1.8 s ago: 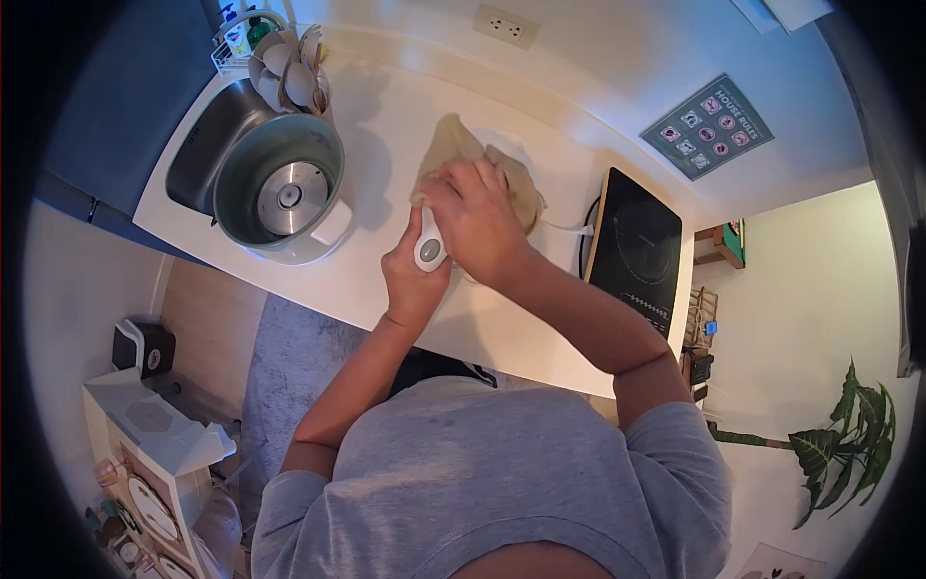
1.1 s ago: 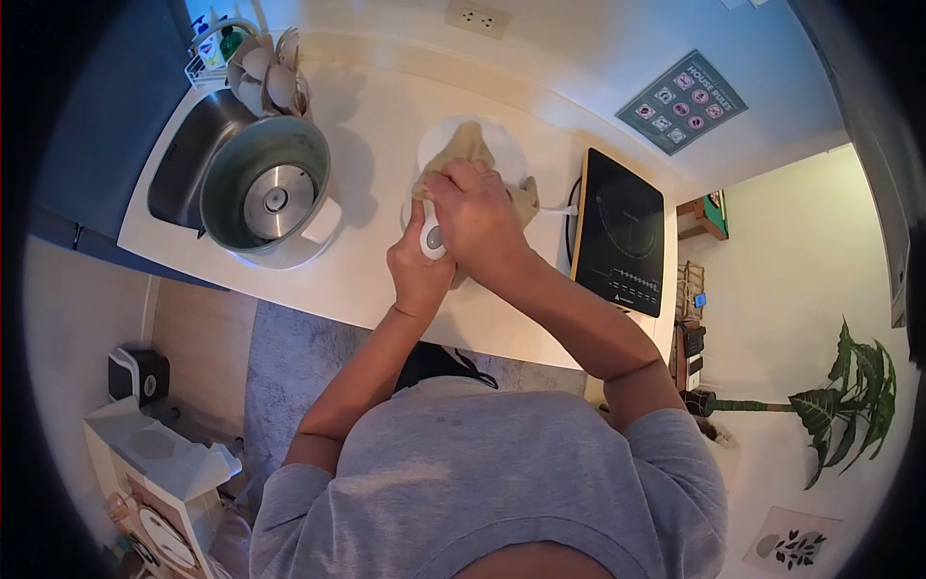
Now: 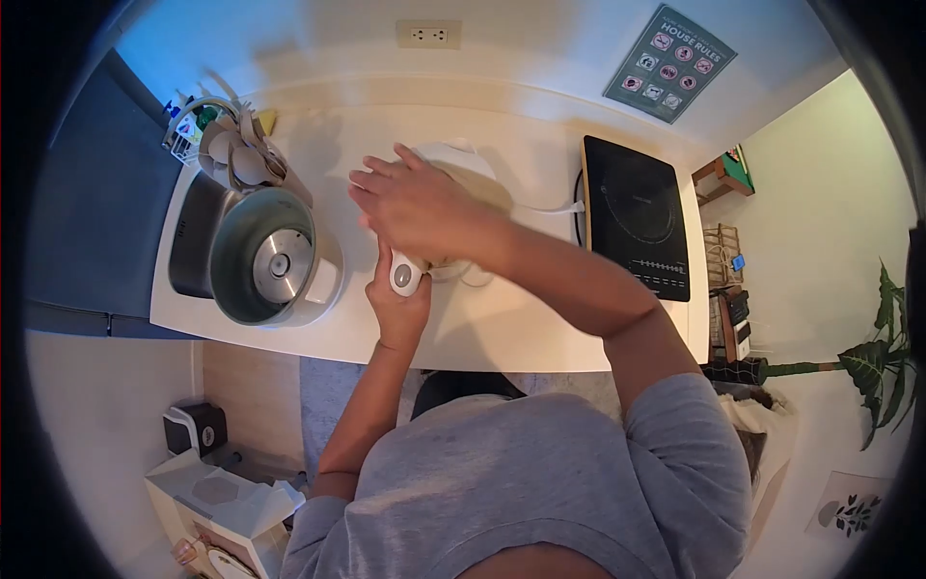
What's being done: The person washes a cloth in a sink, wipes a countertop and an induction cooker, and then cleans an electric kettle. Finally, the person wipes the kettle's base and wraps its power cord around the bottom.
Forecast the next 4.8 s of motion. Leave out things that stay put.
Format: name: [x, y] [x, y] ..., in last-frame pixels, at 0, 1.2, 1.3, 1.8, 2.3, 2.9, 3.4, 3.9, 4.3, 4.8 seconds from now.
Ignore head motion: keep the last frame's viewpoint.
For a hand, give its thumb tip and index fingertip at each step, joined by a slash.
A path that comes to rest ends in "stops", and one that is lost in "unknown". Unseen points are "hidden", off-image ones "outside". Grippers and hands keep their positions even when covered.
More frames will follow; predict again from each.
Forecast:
white electric kettle: [441, 210] [439, 206] [438, 209] [441, 210] [442, 213] [441, 210] [433, 217] [427, 218] [406, 242] [435, 252]
beige cloth: [470, 185] [537, 275] [533, 279] [537, 279] [537, 279] [537, 279] [534, 263] [506, 214] [488, 220] [449, 175]
left hand: [422, 269]/[383, 225] [388, 254]/[382, 213] [376, 256]/[376, 217] [375, 255]/[386, 224] [374, 255]/[384, 219] [378, 259]/[383, 222] [433, 277]/[383, 242] [420, 280]/[402, 253] [370, 299]/[361, 269] [357, 226]/[331, 201]
right hand: [365, 213]/[355, 176] [546, 261]/[541, 246] [536, 266]/[536, 246] [531, 192]/[529, 190] [493, 182]/[505, 168] [486, 139]/[494, 146] [529, 273]/[534, 253] [499, 229]/[492, 209] [493, 215]/[474, 219] [471, 171]/[447, 185]

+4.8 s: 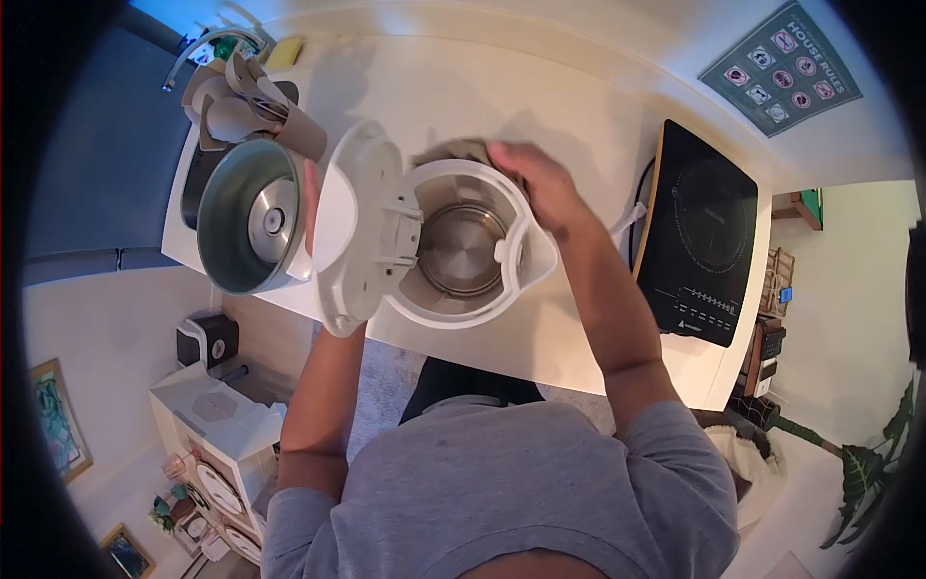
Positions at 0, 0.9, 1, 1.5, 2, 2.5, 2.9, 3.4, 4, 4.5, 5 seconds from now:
white electric kettle: [441, 242] [458, 223] [460, 211] [415, 170] [424, 181] [459, 164] [466, 153] [482, 187] [529, 264] [474, 277] [389, 247]
beige cloth: [466, 153] [502, 293] [548, 208] [548, 231] [471, 238] [510, 227] [502, 240] [553, 264] [590, 313] [464, 354] [373, 336]
left hand: [342, 203]/[320, 164] [371, 200]/[299, 179] [389, 228]/[305, 206] [467, 267]/[409, 205] [375, 72]/[368, 37] [399, 81]/[396, 50] [401, 85]/[393, 53] [412, 79]/[397, 38] [554, 132]/[535, 76] [506, 162]/[507, 77] [403, 140]/[405, 101]
right hand: [503, 147]/[469, 159] [555, 246]/[531, 217] [567, 210]/[545, 179] [572, 217]/[542, 189] [450, 236]/[494, 198] [487, 229]/[530, 190] [482, 241]/[503, 218] [527, 264]/[547, 235] [553, 305]/[574, 278] [434, 354]/[468, 309] [352, 346]/[363, 296]

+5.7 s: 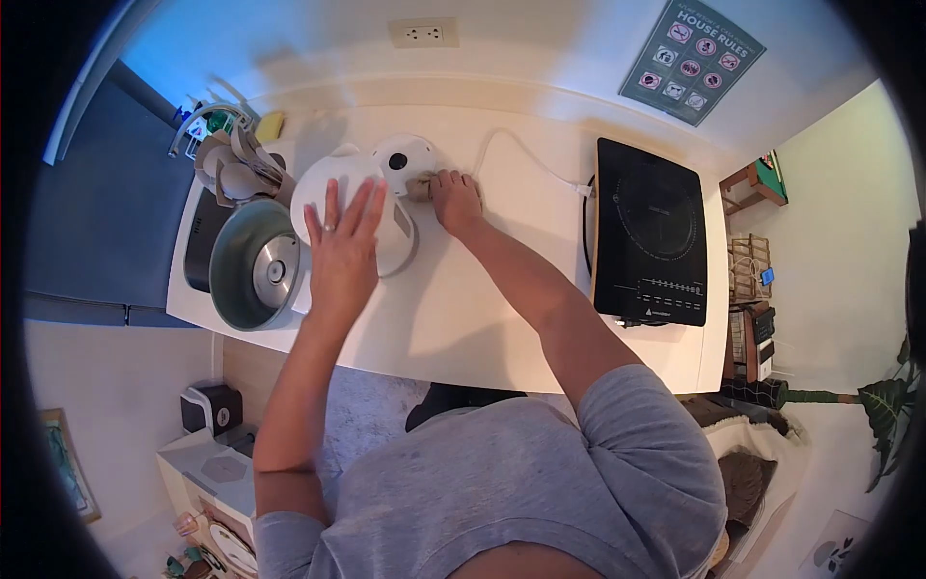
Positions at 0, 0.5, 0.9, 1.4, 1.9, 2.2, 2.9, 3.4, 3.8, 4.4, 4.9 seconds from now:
white electric kettle: [354, 214] [334, 242] stops
beige cloth: [431, 185] [500, 191] [494, 293] [548, 290] [516, 260] [424, 321] [463, 263] [498, 294] [500, 280] [460, 260] [473, 291]
round white kettle base with cord: [401, 161] [433, 178] [412, 263] [124, 68] [209, 367] [233, 237] [480, 337] [470, 317] [444, 321] [478, 372] [498, 328]
left hand: [365, 243]/[384, 187] [460, 208]/[486, 216] [477, 205]/[494, 232] [258, 68]/[250, 133] [409, 255]/[427, 264] [413, 206]/[404, 230] [470, 327]/[479, 292] [453, 283]/[473, 260] [408, 261]/[451, 258] [458, 293]/[471, 274] [432, 265]/[466, 252]
right hand: [431, 197]/[439, 181] [489, 212]/[499, 204] [482, 320]/[495, 309] [540, 310]/[549, 296] [544, 278]/[509, 255] [422, 338]/[421, 301] [477, 302]/[456, 275] [500, 312]/[498, 286] [511, 298]/[499, 278] [480, 278]/[456, 272] [466, 323]/[458, 300]

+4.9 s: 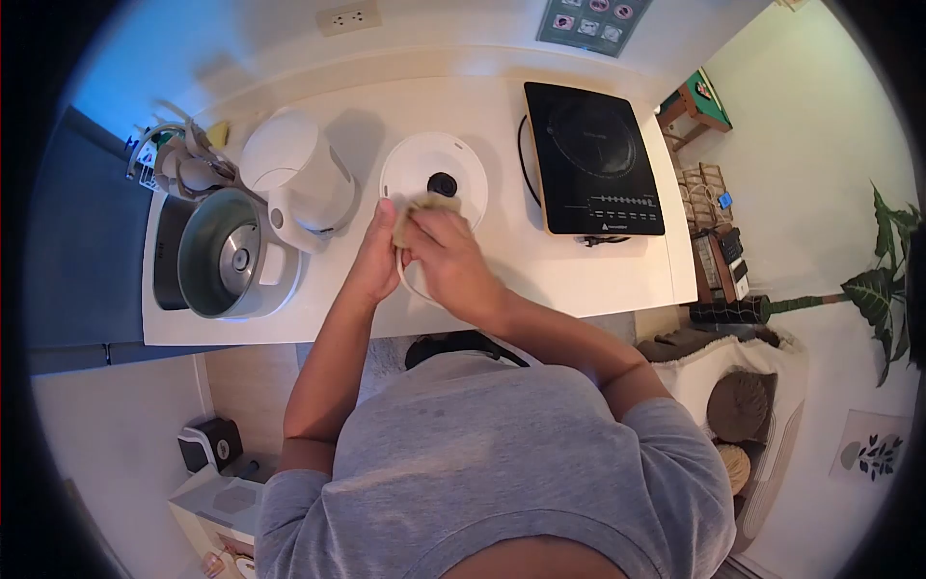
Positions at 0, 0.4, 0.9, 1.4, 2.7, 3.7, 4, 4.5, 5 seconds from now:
beige cloth: [422, 211] [453, 155] [454, 185] [473, 154] [403, 169] [450, 231] [476, 260] stops
round white kettle base with cord: [435, 184] [437, 207] [415, 172] [420, 162] [404, 214] [375, 158] [393, 176] [375, 146] [406, 143]
left hand: [381, 196]/[412, 184] [376, 204]/[415, 201] [371, 187]/[407, 174] [386, 179]/[406, 167] [356, 198]/[397, 181] [337, 161]/[352, 147] [350, 156]/[371, 147] [377, 179]/[359, 158] [392, 181]/[336, 107]
right hand: [421, 245]/[409, 223] [464, 187]/[451, 170] [464, 206]/[451, 191] [463, 132]/[462, 129] [403, 205]/[383, 181] [459, 239]/[449, 209] [457, 178]/[464, 158] [423, 194]/[422, 213] [439, 188]/[470, 176]

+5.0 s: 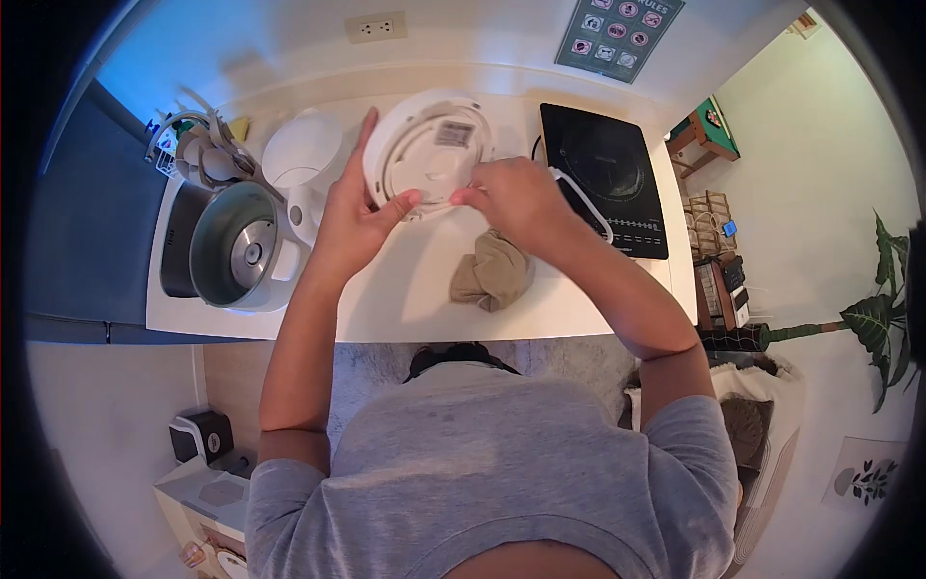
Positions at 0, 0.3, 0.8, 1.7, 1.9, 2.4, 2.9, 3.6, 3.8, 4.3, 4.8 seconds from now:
round white kettle base with cord: [430, 153] [425, 161] [437, 139] [431, 148] [416, 127] [401, 129] [426, 142] [400, 140] [413, 146] [389, 139] [399, 142]
left hand: [415, 188]/[367, 113] [410, 199]/[370, 117] [424, 180]/[371, 111] [402, 197]/[347, 137] [423, 181]/[387, 142] [392, 175]/[366, 141] [398, 184]/[344, 133] [404, 188]/[395, 158] [418, 197]/[401, 164] [390, 188]/[366, 158] [394, 191]/[364, 152]
right hand: [457, 200]/[486, 190] [479, 196]/[495, 148] [463, 191]/[463, 137] [449, 190]/[486, 118] [428, 175]/[470, 123] [488, 194]/[499, 215] [473, 169]/[498, 113] [467, 135]/[457, 136] [474, 139]/[471, 129] [467, 178]/[482, 201] [480, 151]/[509, 165]

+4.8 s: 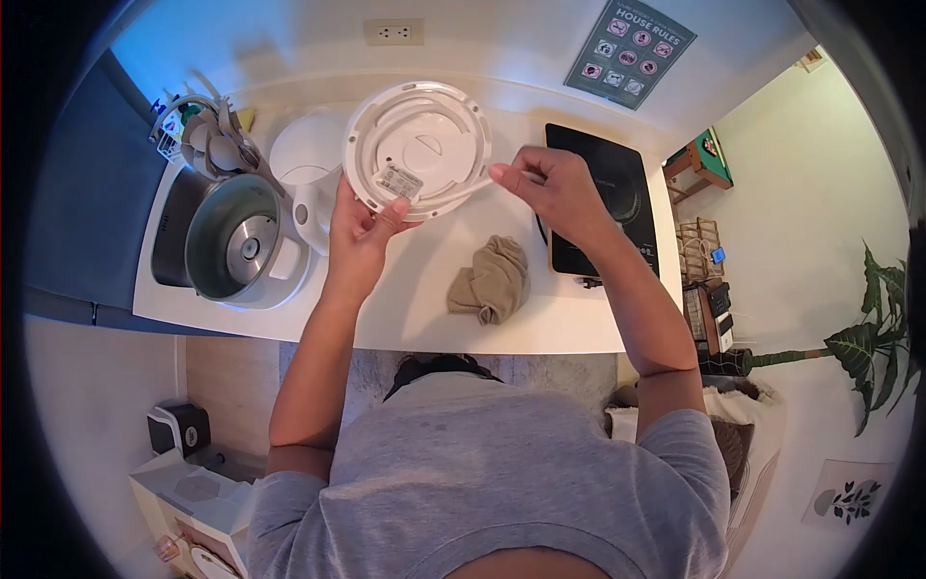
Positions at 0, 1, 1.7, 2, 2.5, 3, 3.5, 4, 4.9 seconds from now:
round white kettle base with cord: [417, 151] [435, 176] [412, 151] [410, 154] [428, 172] [409, 121] [389, 134] [407, 140] [420, 198]
left hand: [408, 200]/[380, 157] [381, 161]/[399, 152] [356, 155]/[372, 144] [354, 160]/[371, 149] [381, 173]/[390, 163] [407, 175]/[380, 137] [382, 187]/[349, 147] [405, 199]/[367, 146] [404, 247]/[378, 208]
right hand: [496, 168]/[521, 184] [460, 127]/[479, 144] [463, 191]/[479, 185] [456, 219]/[471, 241] [480, 194]/[506, 137] [435, 176]/[449, 126] [481, 189]/[506, 186] [468, 170]/[490, 181] [458, 222]/[454, 207]

